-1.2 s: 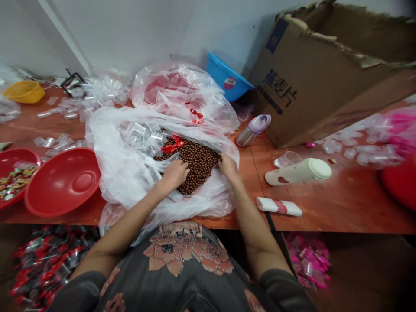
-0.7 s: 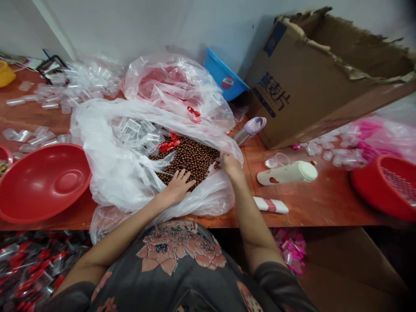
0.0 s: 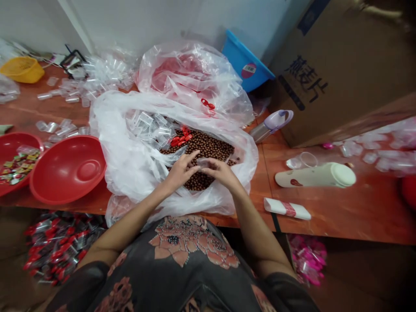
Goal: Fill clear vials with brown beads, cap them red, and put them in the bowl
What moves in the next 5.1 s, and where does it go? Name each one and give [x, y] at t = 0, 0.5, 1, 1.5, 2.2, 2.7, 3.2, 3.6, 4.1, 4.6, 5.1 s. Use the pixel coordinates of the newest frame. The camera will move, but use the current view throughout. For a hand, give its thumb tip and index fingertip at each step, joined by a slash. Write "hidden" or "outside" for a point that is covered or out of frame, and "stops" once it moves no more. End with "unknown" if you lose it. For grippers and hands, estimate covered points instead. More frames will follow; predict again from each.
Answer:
clear plastic vial: [203, 162] [187, 169] [202, 164] [206, 158] [200, 162] [202, 163] [205, 164] [201, 163] [201, 167] [197, 169] [198, 172]
red vial cap: hidden [186, 137] [202, 125] [225, 156] [215, 152] [225, 154] [219, 151] [216, 148] [208, 152] [198, 161] [194, 159]
left hand: [197, 168]/[200, 154] [189, 168]/[188, 167] [204, 165]/[202, 163] [206, 162]/[204, 157] [200, 167]/[201, 159] [201, 165]/[201, 161] [203, 167]/[204, 159] [199, 168]/[199, 161] [198, 172]/[199, 164] [197, 173]/[198, 165] [195, 169]/[195, 164]
right hand: [201, 170]/[199, 163] [192, 141]/[187, 139] [203, 133]/[201, 126] [227, 158]/[227, 148] [214, 159]/[215, 148] [220, 162]/[223, 152] [218, 159]/[220, 149] [213, 157]/[214, 147] [209, 160]/[208, 146] [202, 168]/[202, 160] [190, 179]/[195, 157]

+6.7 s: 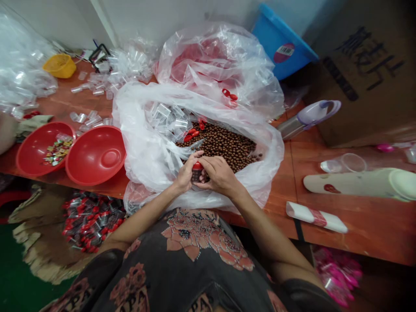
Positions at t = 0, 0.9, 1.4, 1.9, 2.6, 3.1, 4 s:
clear plastic vial: [197, 175] [192, 174] [146, 165] [100, 155] stops
red vial cap: [197, 166] [192, 165] [151, 158] [105, 150] stops
clear plastic vial: hidden hidden hidden hidden [196, 130] [214, 154] [220, 150]
red vial cap: [229, 94] [229, 94] [225, 88] [225, 100] [230, 134] [239, 157] [244, 150]
right hand: [195, 181]/[195, 160] [186, 181]/[191, 162] [225, 100]/[220, 94] [225, 106]/[224, 101] [227, 133]/[228, 138] [239, 158]/[241, 155] [242, 158]/[245, 149]

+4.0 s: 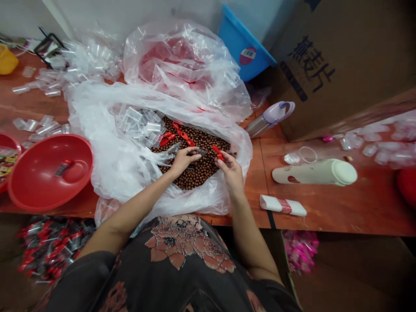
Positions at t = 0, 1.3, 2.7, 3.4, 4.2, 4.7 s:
clear plastic vial: [197, 153] [191, 161] hidden [59, 182] stops
red vial cap: [218, 153] [186, 153] hidden [67, 187] stops
clear plastic vial: hidden hidden hidden [157, 129] [197, 156] [191, 160]
red vial cap: hidden hidden [182, 142] [190, 135] [225, 158] [214, 161]
left hand: [202, 156]/[201, 149] [188, 167]/[188, 160] unknown
right hand: [218, 160]/[220, 150] [187, 172]/[190, 152] [184, 165]/[181, 152] [190, 141]/[191, 129] [223, 157]/[227, 156] [214, 164]/[215, 156]

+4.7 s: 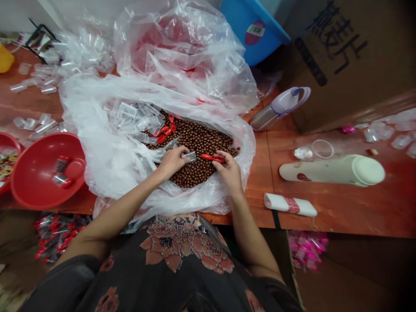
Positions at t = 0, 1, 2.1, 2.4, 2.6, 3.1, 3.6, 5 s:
clear plastic vial: [189, 157] [208, 146] [202, 149] [197, 153] [192, 156] [194, 159] [192, 162] [176, 166]
red vial cap: [213, 159] [232, 154] [222, 143] [192, 141] [182, 150] [183, 153] [181, 154] [169, 154]
left hand: [189, 159]/[191, 154] [213, 150]/[206, 148] [201, 156]/[197, 149] [193, 163]/[194, 153] [190, 165]/[191, 155] [191, 171]/[192, 159] [187, 174]/[188, 161] [165, 158]/[175, 164]
right hand: [214, 161]/[215, 152] [226, 161]/[227, 155] [220, 152]/[224, 142] [200, 150]/[198, 143] [192, 155]/[188, 150] [196, 158]/[193, 148] [192, 164]/[187, 159] [168, 184]/[170, 158]

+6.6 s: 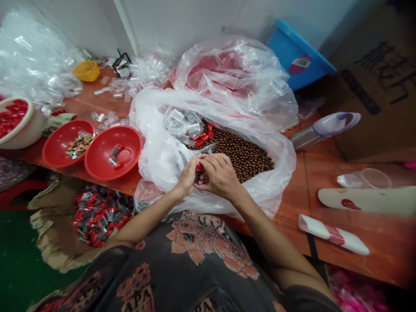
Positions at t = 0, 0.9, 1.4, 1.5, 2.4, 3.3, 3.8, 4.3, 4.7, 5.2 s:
clear plastic vial: [200, 175] [114, 157] stops
red vial cap: [199, 166] [120, 159] stops
clear plastic vial: hidden [192, 135] [209, 156] [213, 157] [239, 158] [252, 151] [234, 160] [229, 160] [228, 162] [225, 160]
red vial cap: hidden [201, 139] [233, 156] [234, 164] [264, 162] [273, 157] [236, 149] [231, 149] [229, 150] [222, 149]
right hand: [193, 183]/[194, 162] [199, 144]/[195, 139] [237, 154]/[240, 153] [237, 166]/[236, 162] [263, 165]/[259, 162] [271, 161]/[270, 155] [242, 155]/[237, 150] [239, 155]/[233, 151] [237, 156]/[231, 152] [219, 170]/[224, 147]

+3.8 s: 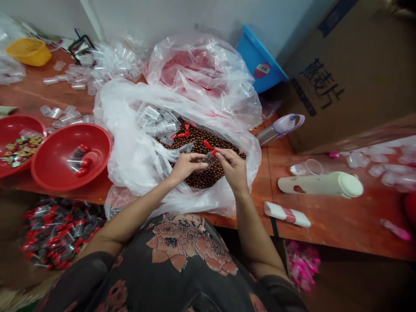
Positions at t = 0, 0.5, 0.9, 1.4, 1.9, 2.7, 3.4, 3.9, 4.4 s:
clear plastic vial: [210, 159] [206, 159] [204, 160] [202, 159] [192, 163] [189, 164] [188, 162] [192, 162] [188, 169]
red vial cap: [211, 148] [206, 148] [204, 149] [198, 149] [191, 152] [189, 151] [188, 150] [187, 150] [188, 157]
left hand: [208, 165]/[209, 158] [204, 166]/[205, 157] [203, 167]/[204, 158] [201, 163]/[199, 157] [184, 141]/[202, 147] [186, 151]/[201, 149] [187, 148]/[197, 141] [179, 136]/[202, 144] [181, 140]/[193, 150]
right hand: [217, 154]/[212, 149] [214, 154]/[209, 150] [212, 155]/[207, 151] [196, 169]/[200, 146] [188, 171]/[192, 149] [201, 149]/[201, 149] [188, 167]/[191, 150] [188, 171]/[193, 147] [186, 174]/[186, 155]

